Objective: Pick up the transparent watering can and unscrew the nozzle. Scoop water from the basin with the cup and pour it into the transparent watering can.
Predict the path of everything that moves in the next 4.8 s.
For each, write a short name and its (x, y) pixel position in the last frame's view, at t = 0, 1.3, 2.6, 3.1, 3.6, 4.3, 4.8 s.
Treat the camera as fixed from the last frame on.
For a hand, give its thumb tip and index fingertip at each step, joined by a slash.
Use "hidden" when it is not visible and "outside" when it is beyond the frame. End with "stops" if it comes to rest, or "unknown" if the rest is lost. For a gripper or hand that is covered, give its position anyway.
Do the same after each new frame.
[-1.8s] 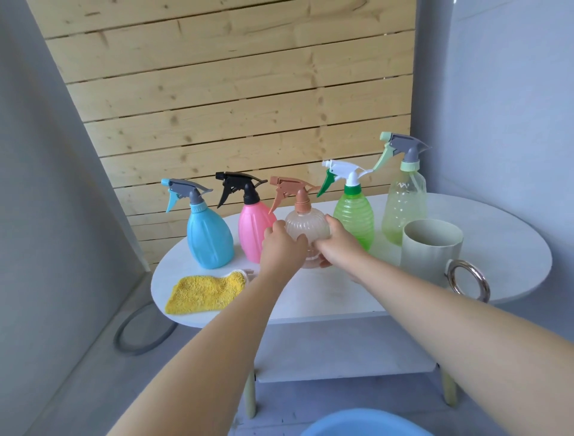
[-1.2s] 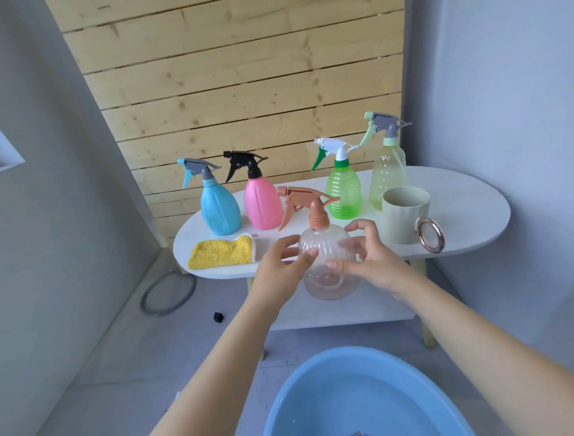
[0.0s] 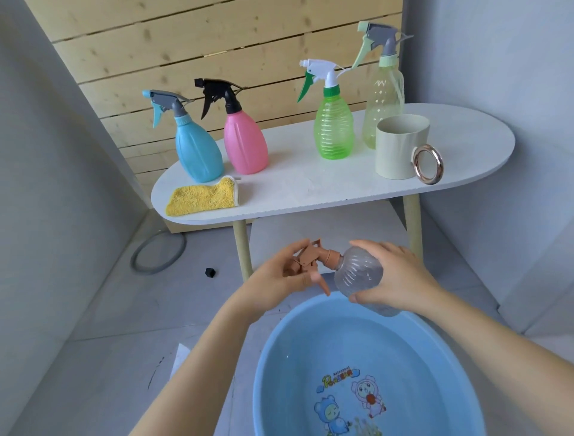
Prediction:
transparent ribbed spray bottle: (368, 280) (366, 285) (359, 250) (350, 233) (338, 265) (320, 369) (325, 402)
salmon trigger spray nozzle: (317, 259) (256, 215) (288, 188) stops
cream cup with metal ring handle: (402, 147) (402, 147) (402, 147) (401, 146) (393, 174) (373, 332) (385, 351)
left hand: (317, 273)/(314, 241) (241, 211)/(261, 209) (366, 265)/(351, 220) (377, 242)/(336, 216) (364, 274)/(317, 225) (344, 383)/(307, 333) (344, 400)/(312, 361)
right hand: (348, 297)/(348, 237) (350, 297)/(366, 244) (363, 237)/(357, 206) (415, 162)/(428, 141) (415, 160)/(432, 175) (380, 318)/(408, 332) (383, 363)/(400, 354)

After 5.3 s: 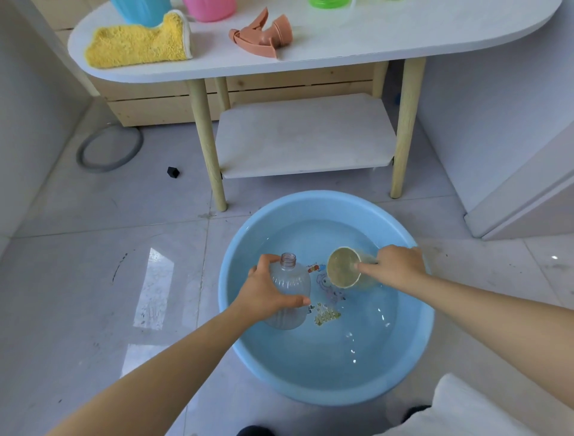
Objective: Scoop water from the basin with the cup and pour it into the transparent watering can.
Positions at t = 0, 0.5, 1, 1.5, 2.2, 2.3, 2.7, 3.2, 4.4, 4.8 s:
transparent ribbed spray bottle: (288, 293) (296, 279) (304, 278) (305, 275) stops
cream cup with metal ring handle: (350, 268) (335, 238) (325, 216) (319, 211) (319, 202) (320, 201) (318, 198) (316, 196) (307, 192) (304, 192)
left hand: (308, 299)/(281, 258) (316, 292)/(289, 243) (325, 291)/(297, 242) (325, 288)/(297, 239) stops
right hand: (356, 260)/(385, 272) (352, 233)/(369, 249) (342, 219)/(377, 234) (334, 219)/(357, 233) (335, 212)/(358, 226) (335, 212)/(359, 225) (335, 209)/(361, 222) (333, 208)/(358, 219) (327, 211)/(358, 214) (325, 212)/(357, 213)

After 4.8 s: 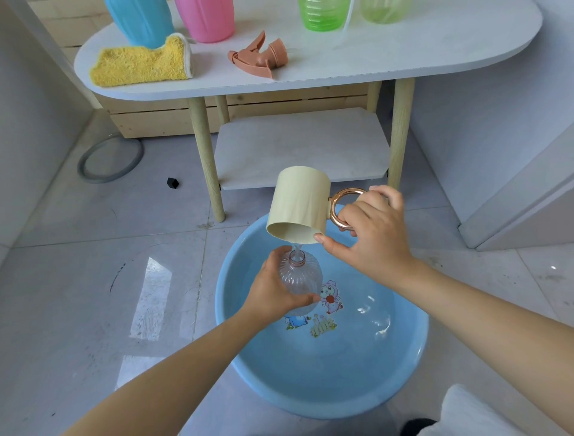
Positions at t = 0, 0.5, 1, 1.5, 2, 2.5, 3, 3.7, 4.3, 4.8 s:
transparent ribbed spray bottle: (299, 283) (294, 283) (287, 285) (282, 283) (287, 283) (292, 284) (299, 285) stops
cream cup with metal ring handle: (299, 205) (309, 207) (343, 255) (342, 278) (334, 276) (328, 226) (313, 219) (311, 211) (309, 207) (304, 204)
left hand: (320, 296)/(292, 247) (317, 298)/(285, 239) (302, 300)/(276, 253) (307, 291)/(278, 248) (311, 293)/(279, 250) (311, 294)/(285, 256) (317, 294)/(291, 252) stops
right hand: (319, 224)/(351, 225) (326, 227)/(353, 232) (356, 280)/(373, 272) (344, 280)/(365, 287) (342, 272)/(360, 287) (343, 232)/(365, 249) (325, 230)/(356, 248) (326, 227)/(352, 239) (324, 226)/(349, 234) (323, 224)/(349, 230)

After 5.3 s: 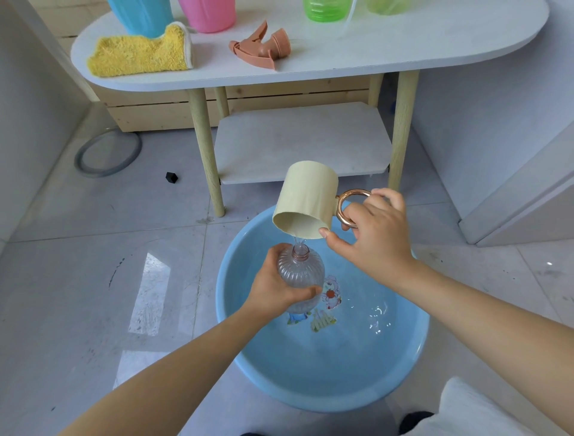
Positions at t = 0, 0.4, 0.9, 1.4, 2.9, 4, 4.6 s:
cream cup with metal ring handle: (306, 200) (346, 231) (344, 265) (336, 237) (311, 201) (305, 197) (347, 244)
left hand: (320, 288)/(293, 248) (315, 291)/(288, 250) (310, 290)/(284, 251) (309, 285)/(282, 247) (319, 282)/(292, 243) (319, 281)/(292, 243) (312, 288)/(282, 245)
right hand: (324, 222)/(352, 228) (347, 238)/(368, 249) (350, 274)/(364, 276) (347, 237)/(365, 252) (326, 220)/(353, 229) (321, 218)/(350, 226) (358, 256)/(365, 259)

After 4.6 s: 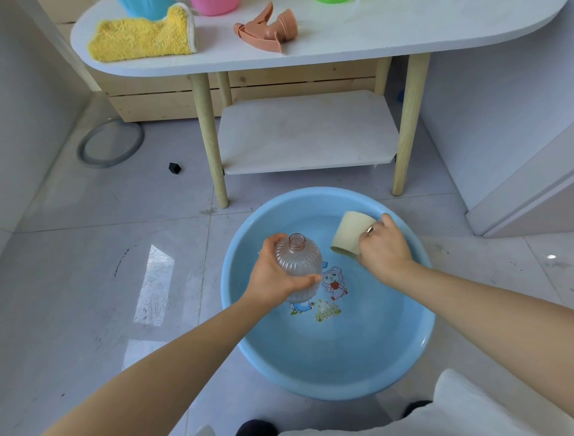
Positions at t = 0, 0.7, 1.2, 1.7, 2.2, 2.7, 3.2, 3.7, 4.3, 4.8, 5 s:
cream cup with metal ring handle: (353, 235) (341, 242) (327, 207) (319, 200) (319, 198) (318, 194) (315, 192) (311, 191) (322, 188) (354, 241) (346, 253)
left hand: (318, 278)/(288, 236) (316, 274)/(286, 237) (324, 275)/(298, 234) (324, 273)/(299, 235) (326, 274)/(299, 235) (326, 274)/(300, 235) (326, 273)/(298, 234) (326, 271)/(298, 232) (325, 272)/(298, 233) (314, 275)/(287, 237) (313, 275)/(287, 237)
right hand: (364, 246)/(371, 249) (350, 241)/(380, 253) (340, 214)/(374, 229) (333, 215)/(358, 228) (333, 213)/(360, 226) (333, 212)/(360, 223) (333, 212)/(360, 220) (328, 212)/(359, 217) (333, 209)/(360, 221) (370, 269)/(386, 260) (359, 279)/(378, 268)

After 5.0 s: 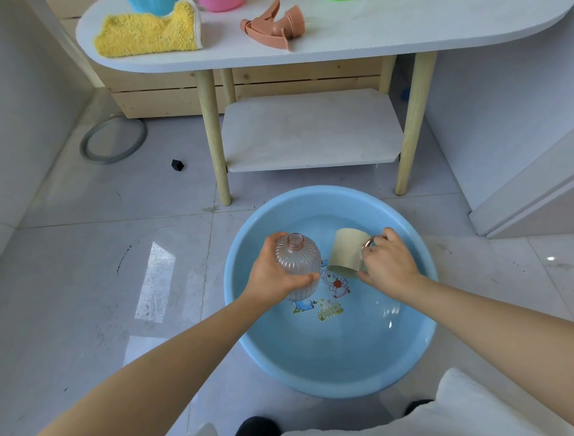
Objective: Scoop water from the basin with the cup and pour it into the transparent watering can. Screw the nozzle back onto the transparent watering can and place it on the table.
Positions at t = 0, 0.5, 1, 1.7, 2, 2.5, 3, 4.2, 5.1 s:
transparent ribbed spray bottle: (297, 266) (302, 265) (308, 263) (307, 263) (303, 259) (292, 248) (302, 170) outside outside
cream cup with metal ring handle: (349, 252) (344, 208) (321, 193) (319, 190) (340, 204) (351, 211) (384, 166) outside outside
left hand: (316, 274)/(290, 236) (320, 273)/(294, 234) (327, 270)/(301, 232) (327, 270)/(300, 232) (322, 266)/(295, 228) (316, 254)/(284, 216) (332, 172)/(284, 120) outside (305, 13)/outside
right hand: (362, 278)/(381, 267) (357, 214)/(388, 231) (334, 214)/(361, 224) (334, 213)/(362, 220) (345, 210)/(377, 229) (376, 239)/(388, 227) (401, 145)/(447, 171) outside outside

